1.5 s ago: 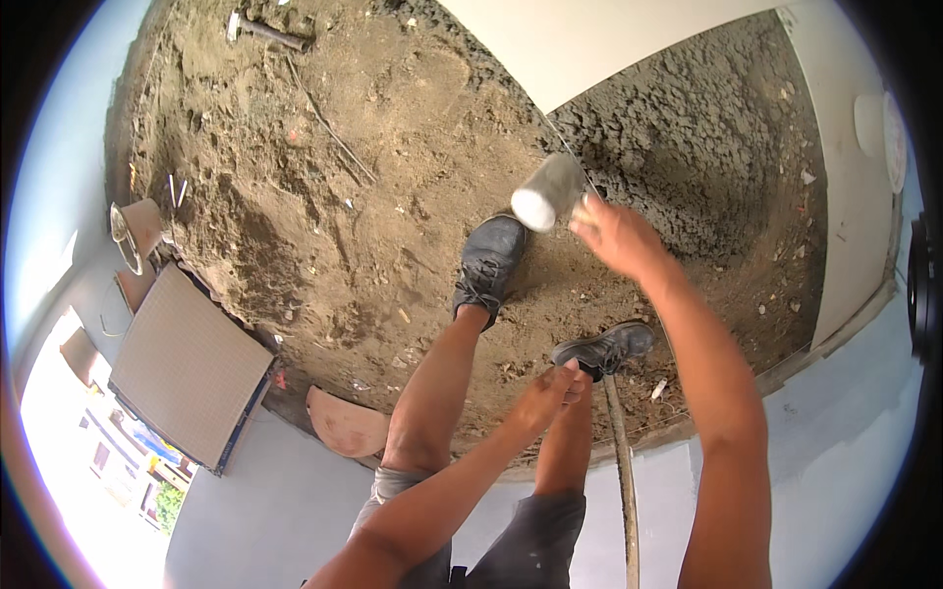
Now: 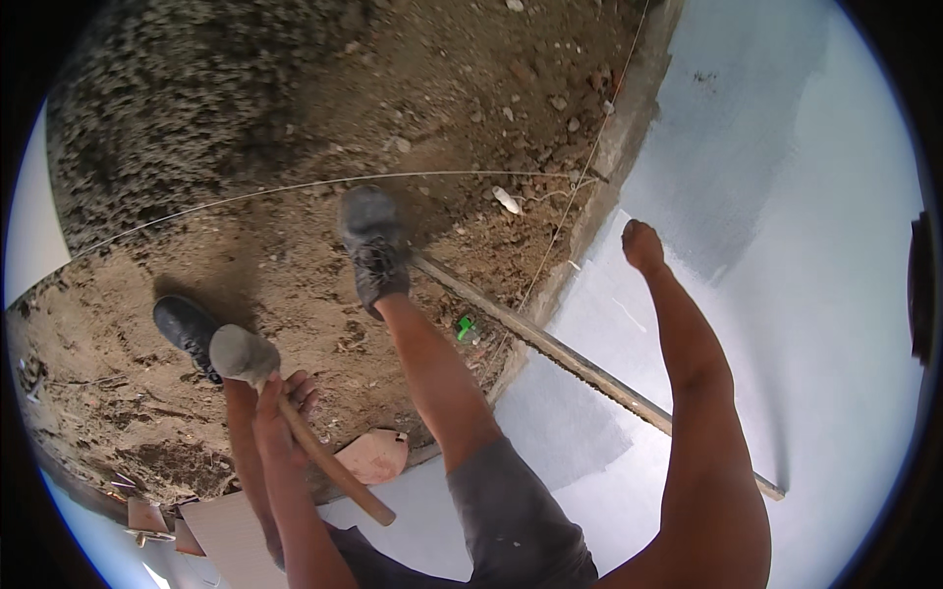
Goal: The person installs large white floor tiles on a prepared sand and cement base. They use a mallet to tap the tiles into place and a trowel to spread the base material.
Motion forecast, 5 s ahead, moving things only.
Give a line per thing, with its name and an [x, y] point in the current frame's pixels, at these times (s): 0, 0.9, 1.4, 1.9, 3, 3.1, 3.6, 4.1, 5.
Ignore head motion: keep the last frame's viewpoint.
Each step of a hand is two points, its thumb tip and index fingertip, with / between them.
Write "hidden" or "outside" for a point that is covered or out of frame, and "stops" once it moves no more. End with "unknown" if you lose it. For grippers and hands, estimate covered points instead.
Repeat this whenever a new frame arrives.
rubber mallet with wooden handle: [280, 401] [292, 389] [283, 382] [285, 374] [293, 378] [290, 379] [507, 238] [673, 131] [637, 125]
left hand: [273, 376]/[285, 376] [300, 367]/[297, 370] [292, 364]/[290, 367] [289, 350]/[291, 360] [301, 356]/[301, 362] [300, 359]/[300, 365] [526, 279]/[499, 251] [302, 374]/[282, 360] [238, 440]/[226, 439]
right hand: [623, 230]/[626, 232] [605, 177]/[606, 179] [602, 187]/[600, 182] [598, 197]/[598, 193] [602, 205]/[604, 199] [596, 209]/[597, 205] [538, 277]/[483, 212] [670, 111]/[672, 107] [624, 111]/[627, 115]

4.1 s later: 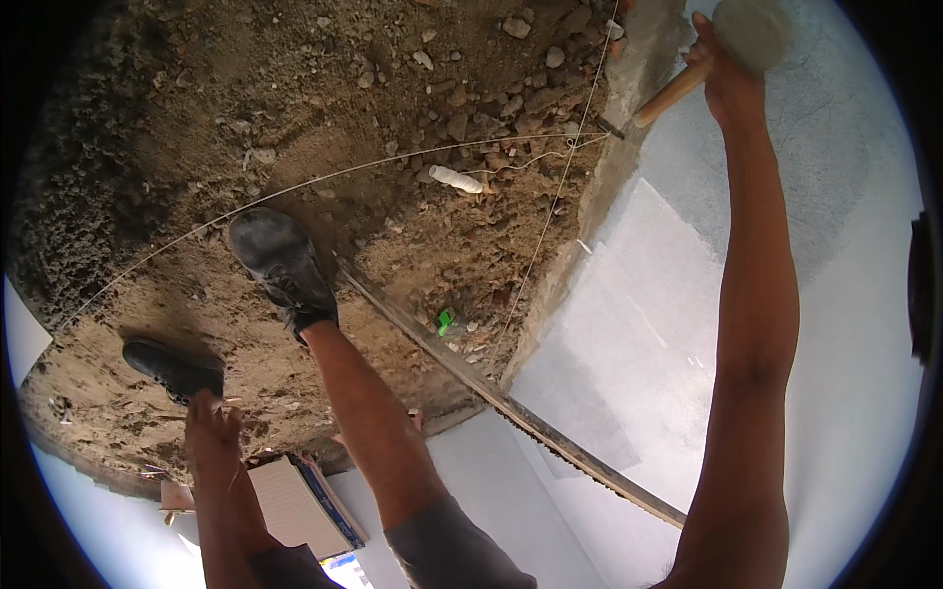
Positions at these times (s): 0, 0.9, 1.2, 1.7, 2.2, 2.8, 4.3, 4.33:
rubber mallet with wooden handle: [710, 62] [654, 54] [659, 67] [331, 291] [298, 440] [286, 417] [41, 377] hidden
left hand: [233, 415]/[217, 402] [206, 462]/[198, 459] [213, 452]/[205, 450] [354, 442]/[324, 404] [323, 508]/[313, 507] [313, 487]/[302, 485] [254, 450]/[259, 425] [246, 451]/[251, 426]
right hand: [701, 29]/[706, 24] [631, 32]/[639, 39] [639, 46]/[648, 52] [308, 338]/[293, 300] [623, 162]/[617, 128] [630, 165]/[626, 165] [60, 392]/[46, 341] [41, 394]/[26, 342]

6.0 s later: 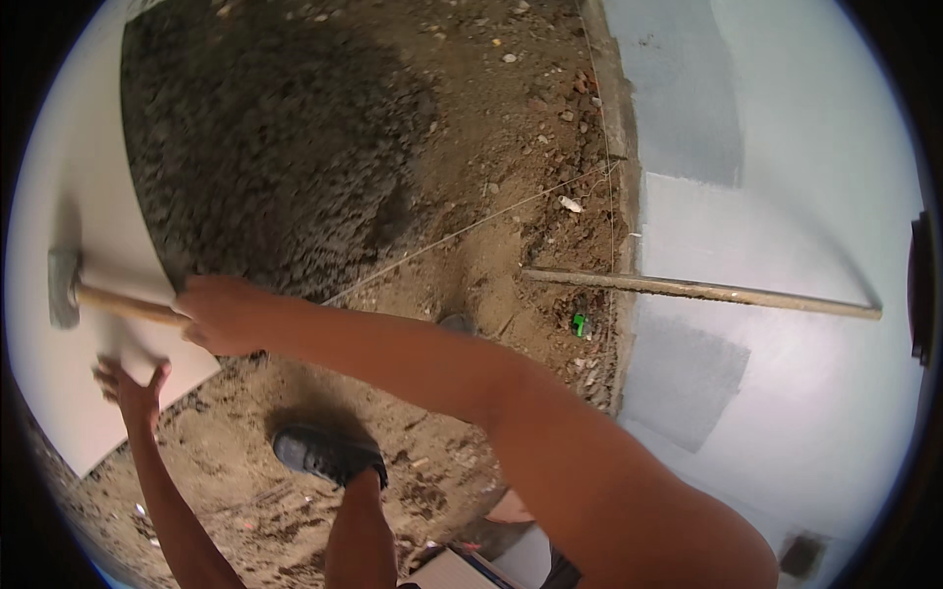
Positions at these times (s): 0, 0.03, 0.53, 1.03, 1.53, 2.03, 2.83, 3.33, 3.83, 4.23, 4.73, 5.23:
long wooden straightedge: [700, 292] [700, 292] [700, 292] [700, 292] [700, 292] [700, 292] [731, 286] [714, 321] [660, 319] stops
left hand: [159, 367]/[100, 356] [157, 369]/[98, 358] [132, 358]/[89, 340] [123, 394]/[85, 385] [113, 410]/[79, 403] [130, 385]/[79, 369] [229, 164]/[181, 64] [174, 247]/[111, 151] [222, 264]/[184, 192] [168, 391]/[124, 357] [172, 403]/[133, 372] [155, 397]/[117, 376]
right hand: [192, 332]/[190, 304] [211, 324]/[207, 297] [572, 165]/[584, 166] [564, 158]/[577, 161] [574, 152]/[573, 158] [573, 146]/[579, 146] [743, 272]/[757, 292] [746, 327]/[747, 333] [699, 286]/[696, 283] [586, 176]/[584, 175] [576, 165]/[574, 161] [620, 168]/[616, 164]

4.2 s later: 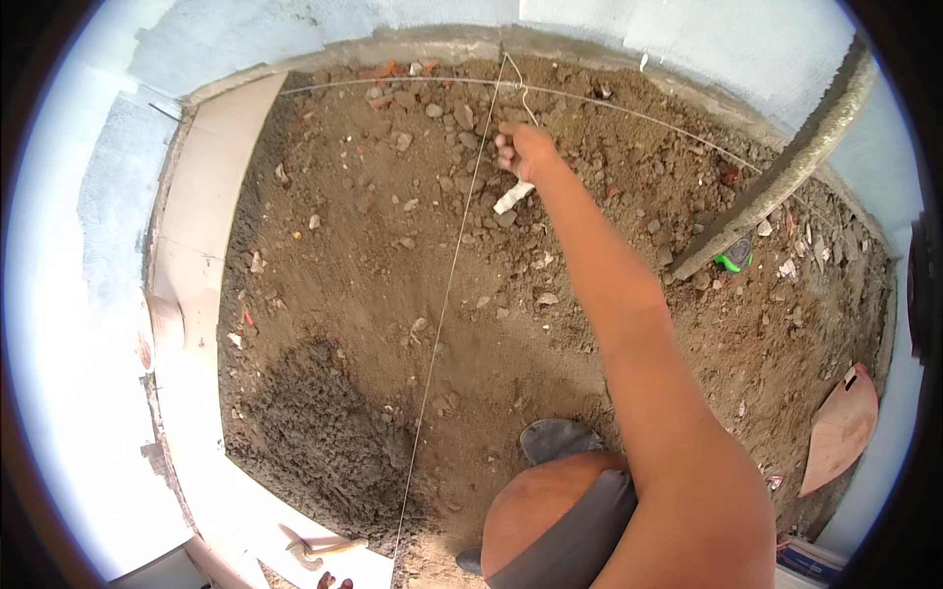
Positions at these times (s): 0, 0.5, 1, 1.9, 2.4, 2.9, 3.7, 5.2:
left hand: [348, 584]/[328, 576] [353, 588]/[338, 579] [348, 587]/[336, 582] [324, 584]/[306, 581] outside outside outside [350, 562]/[350, 572]
right hand: [502, 129]/[500, 131] [486, 135]/[490, 126] [522, 50]/[518, 54] [511, 54]/[505, 61] [509, 55]/[509, 61] [517, 55]/[514, 60] [461, 437]/[456, 433] [350, 577]/[349, 565]

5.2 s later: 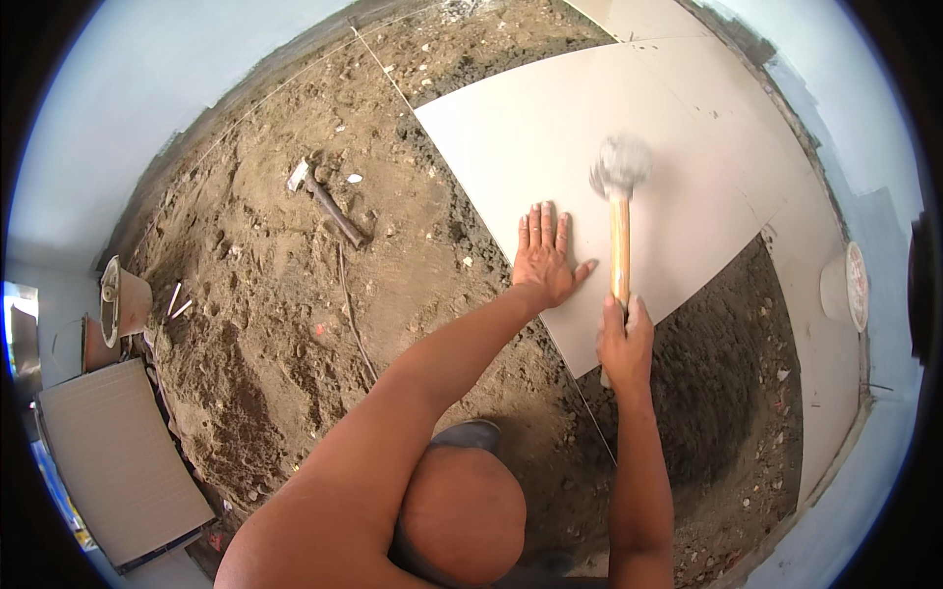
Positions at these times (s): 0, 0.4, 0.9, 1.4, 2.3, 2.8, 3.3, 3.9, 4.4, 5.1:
rubber mallet with wooden handle: [620, 221] [540, 140] [499, 89] [711, 196] [709, 304] [719, 220] [761, 233] [704, 291] [659, 336] [700, 99]
left hand: [591, 257]/[565, 212] [580, 262]/[563, 216] [572, 266]/[561, 230] [591, 253]/[571, 211] [604, 265]/[591, 215] [603, 257]/[584, 205] [605, 258]/[587, 205] unknown
right hand: [609, 302]/[612, 300] [562, 197]/[571, 205] [518, 157]/[530, 176] [687, 295]/[666, 313] [668, 376]/[661, 379] [714, 274]/[695, 304] [736, 296]/[716, 306] [686, 382]/[668, 407] [657, 406]/[647, 420] [668, 210]/[643, 225]

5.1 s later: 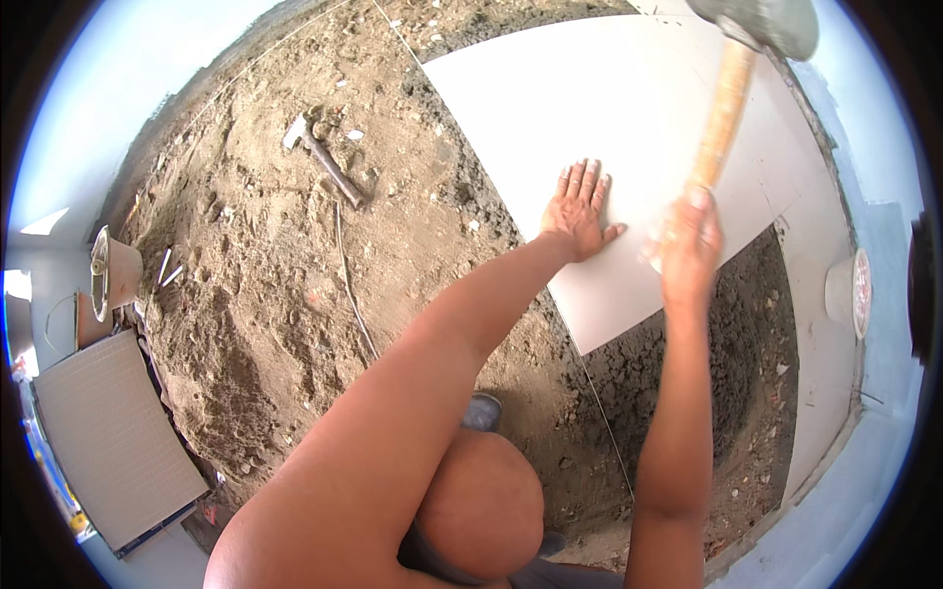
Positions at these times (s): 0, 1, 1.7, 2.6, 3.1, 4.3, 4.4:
rubber mallet with wooden handle: [732, 81] [627, 34] [569, 26] [617, 56] [642, 31] [758, 298] [689, 349]
right hand: [695, 190]/[667, 202] [620, 128]/[612, 147] [594, 104]/[591, 144] [636, 110]/[635, 149] [665, 110]/[657, 149] [710, 367]/[683, 383] [667, 380]/[650, 395]

